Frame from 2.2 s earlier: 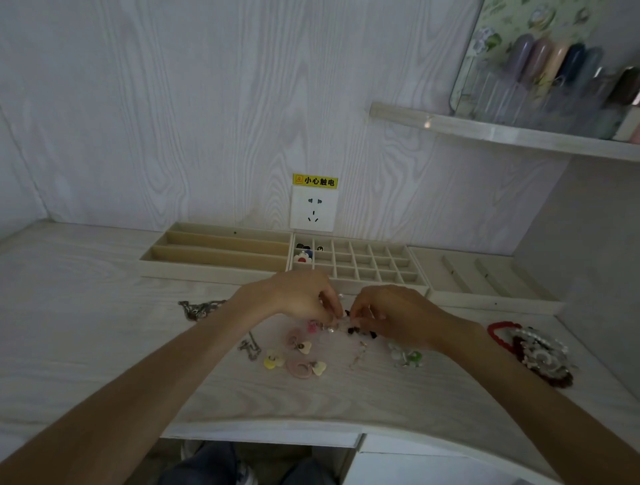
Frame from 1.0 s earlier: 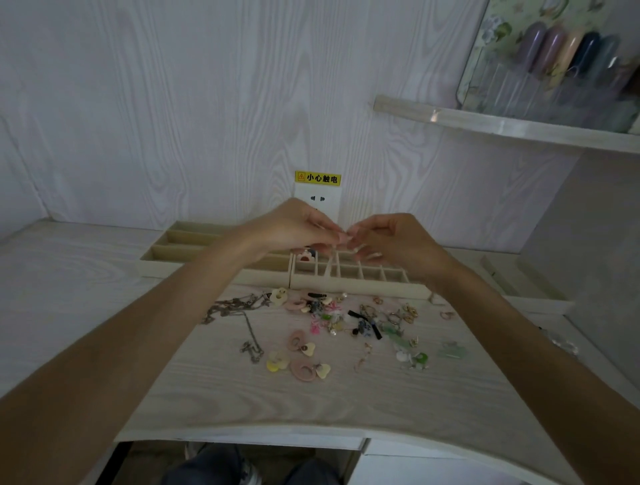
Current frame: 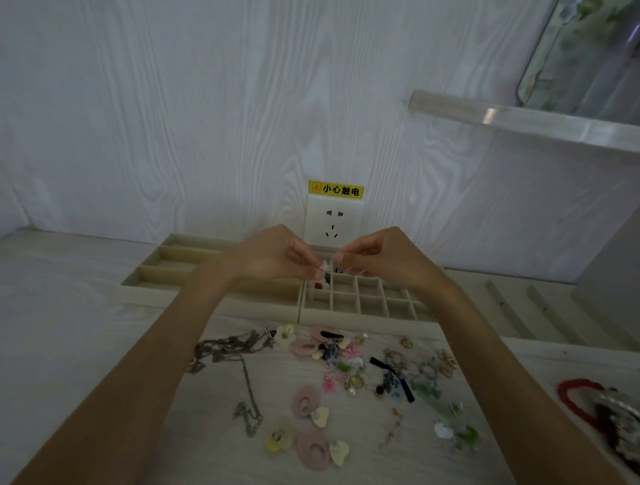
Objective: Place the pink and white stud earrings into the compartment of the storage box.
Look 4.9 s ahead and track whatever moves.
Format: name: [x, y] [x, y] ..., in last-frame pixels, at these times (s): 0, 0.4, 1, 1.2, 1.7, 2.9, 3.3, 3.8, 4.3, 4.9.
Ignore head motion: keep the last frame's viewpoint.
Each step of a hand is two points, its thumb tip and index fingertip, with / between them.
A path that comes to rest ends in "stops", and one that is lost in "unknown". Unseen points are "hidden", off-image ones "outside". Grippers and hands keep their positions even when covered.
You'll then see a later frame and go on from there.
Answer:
small pale pink dangling earring: [329, 267] [324, 279] [324, 283] [323, 283] [317, 294] hidden hidden hidden hidden hidden
small pale pink dangling earring: [392, 427] [392, 427] [392, 427] [392, 427] [392, 427] [392, 427] [392, 427] [392, 427] [385, 421] [383, 307]
left hand: [326, 278]/[328, 274] [323, 292]/[325, 285] [322, 289]/[325, 286] [321, 274]/[320, 274] [318, 282]/[315, 282] [314, 279]/[316, 278] [312, 324]/[315, 324] [413, 390]/[417, 385] [391, 397]/[399, 391] [376, 311]/[379, 313]
right hand: [333, 255]/[333, 257] [328, 267]/[331, 268] [319, 280]/[319, 281] [327, 286]/[322, 281] [314, 294]/[318, 296] [364, 307]/[354, 306] [403, 334]/[390, 327] [462, 410]/[446, 400] [404, 417]/[398, 393] [398, 307]/[390, 289]

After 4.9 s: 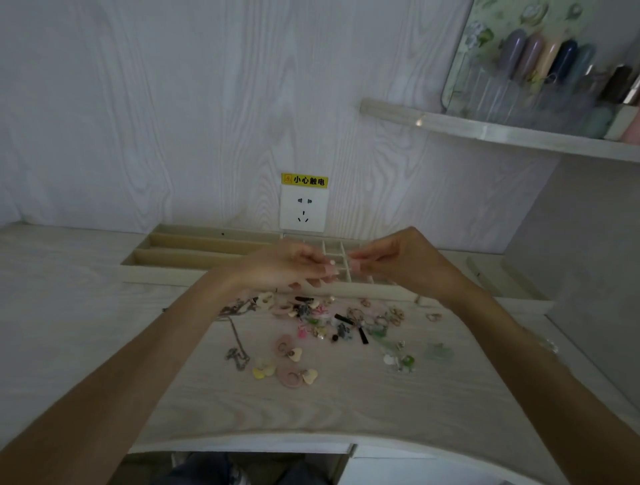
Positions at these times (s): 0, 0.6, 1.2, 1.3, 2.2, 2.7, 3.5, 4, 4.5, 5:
small pale pink dangling earring: [340, 266] [299, 249] [295, 260] [295, 261] [291, 272] hidden hidden hidden hidden hidden
pink hoop earring with white heart: [283, 311] [283, 311] [283, 311] [283, 311] [283, 311] [283, 311] [286, 310] [291, 301] [306, 286] [323, 279]
pink hoop earring with white heart: [302, 301] [302, 301] [302, 301] [302, 301] [302, 301] [302, 301] [317, 311] [327, 318] stops
left hand: [335, 271]/[338, 273] [294, 266]/[295, 264] [299, 267]/[295, 265] [297, 268]/[294, 268] [285, 257]/[293, 267] [284, 258]/[296, 270] [281, 305]/[296, 299] [295, 307]/[299, 298] [309, 282]/[311, 286] [321, 282]/[332, 273]
right hand: [352, 266]/[346, 254] [305, 240]/[306, 229] [291, 255]/[304, 252] [291, 258]/[304, 254] [310, 252]/[295, 258] [313, 257]/[290, 267] [302, 295]/[302, 292] [323, 306]/[320, 307] [314, 291]/[308, 282] [326, 273]/[331, 265]

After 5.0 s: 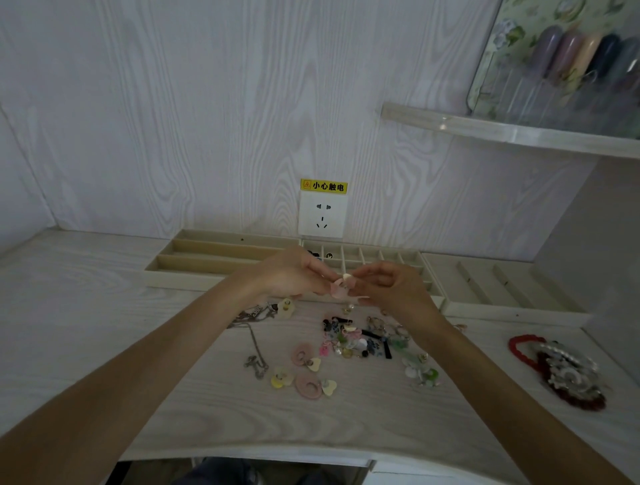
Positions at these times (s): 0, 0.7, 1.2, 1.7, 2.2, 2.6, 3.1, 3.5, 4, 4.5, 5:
pink hoop earring with white heart: [342, 287] [357, 276] [389, 239] [412, 244] [417, 254] [412, 259] stops
pink hoop earring with white heart: [346, 327] [346, 327] [346, 327] [346, 327] [346, 327] [346, 327] [346, 327] [346, 327] [347, 326] [354, 296] [368, 278]
black ribbon earring: [336, 322] [336, 322] [336, 322] [336, 322] [336, 322] [336, 322] [336, 322] [336, 322] [336, 322] [368, 300] [352, 314]
left hand: [340, 290]/[351, 281] [338, 282]/[357, 278] [388, 244]/[384, 246] [411, 250]/[404, 243] [422, 260]/[404, 255] [405, 254]/[395, 246] [406, 256]/[401, 250] [392, 244]/[393, 249] [322, 298]/[334, 294] [346, 308]/[366, 277] [370, 288]/[375, 277]
right hand: [346, 281]/[351, 273] [366, 270]/[363, 264] [392, 233]/[391, 227] [416, 239]/[420, 233] [416, 247]/[420, 241] [409, 259]/[412, 253] [418, 254]/[413, 248] [420, 249]/[416, 247] [346, 337]/[338, 321] [357, 287]/[354, 285] [377, 262]/[369, 263]

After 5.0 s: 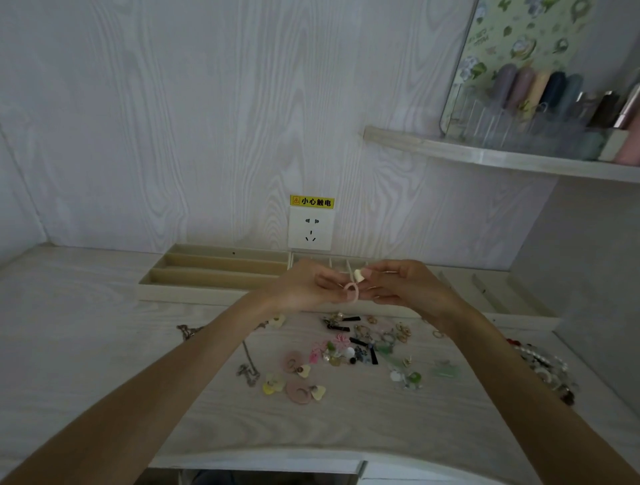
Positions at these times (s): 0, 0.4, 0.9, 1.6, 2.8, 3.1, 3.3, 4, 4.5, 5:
pink hoop earring with white heart: [353, 287] [387, 248] [398, 267] stops
pink hoop earring with white heart: [303, 392] [303, 392] [303, 392] [303, 392] [303, 392] [303, 392] [303, 392] [337, 368] [380, 269] [400, 256]
left hand: [355, 296]/[360, 286] [390, 246]/[387, 243] [404, 266]/[399, 260] [389, 271]/[393, 272] [342, 290]/[348, 291] [290, 337]/[304, 336] [291, 361]/[307, 343] [280, 358]/[301, 339] [391, 283]/[384, 277] [402, 252]/[401, 258]
right hand: [361, 272]/[354, 273] [399, 238]/[399, 238] [404, 259]/[407, 259] [396, 268]/[399, 267] [386, 314]/[382, 310] [336, 353]/[322, 345] [309, 363]/[296, 358] [347, 362]/[330, 357] [384, 260]/[387, 260] [409, 240]/[405, 239]

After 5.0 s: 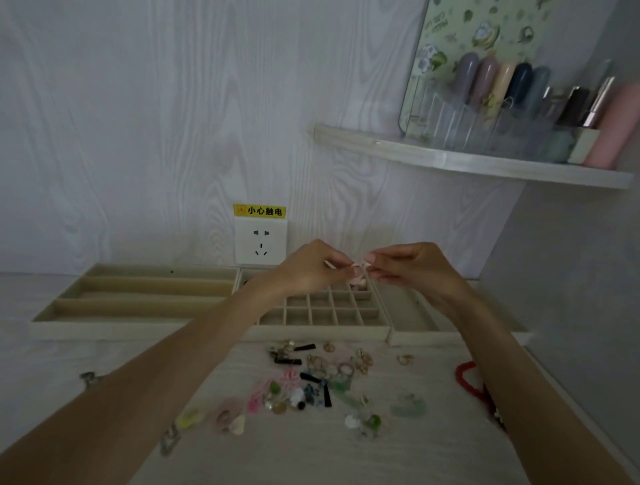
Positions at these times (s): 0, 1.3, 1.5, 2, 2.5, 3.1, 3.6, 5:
pink hoop earring with white heart: [359, 273] [366, 296] stops
pink hoop earring with white heart: [231, 416] [231, 416] [231, 416] [231, 416] [231, 416] [229, 414] [282, 319] [366, 294]
left hand: [361, 268]/[361, 274] [364, 300]/[349, 288] [363, 299]/[347, 288] [345, 293]/[337, 277] [281, 310]/[287, 306] [206, 422]/[240, 391] [286, 326]/[288, 296] [369, 301]/[361, 291]
right hand: [367, 256]/[364, 254] [361, 294]/[363, 286] [361, 293]/[362, 288] [365, 290]/[364, 291] [331, 299]/[333, 296] [238, 416]/[227, 404] [291, 301]/[288, 312] [368, 292]/[374, 288]

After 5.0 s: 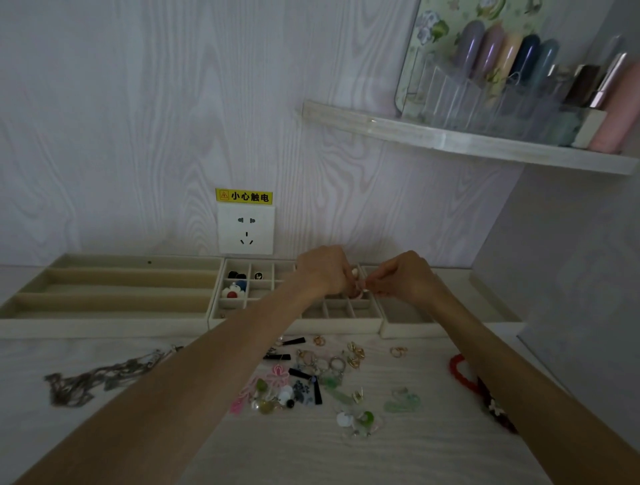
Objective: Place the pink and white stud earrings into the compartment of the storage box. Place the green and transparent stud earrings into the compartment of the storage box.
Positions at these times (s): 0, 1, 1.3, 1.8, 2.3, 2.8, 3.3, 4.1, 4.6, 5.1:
green and transparent earring: [357, 419] [357, 419] [357, 419] [357, 419] [357, 419] [359, 405] [348, 365] [294, 287] [257, 267] [247, 301]
left hand: [360, 292]/[353, 282] [352, 279]/[351, 277] [354, 285]/[338, 282] [330, 284]/[340, 288] [315, 317]/[329, 314] [336, 365]/[348, 356] [345, 376]/[349, 360] [301, 286]/[299, 278] [249, 276]/[255, 269] [234, 288]/[247, 277]
right hand: [360, 284]/[366, 279] [366, 287]/[361, 283] [371, 285]/[361, 286] [384, 303]/[369, 305] [364, 372]/[356, 369] [360, 402]/[356, 398] [353, 360]/[352, 374] [297, 269]/[296, 266] [257, 255]/[256, 254] [246, 286]/[249, 283]

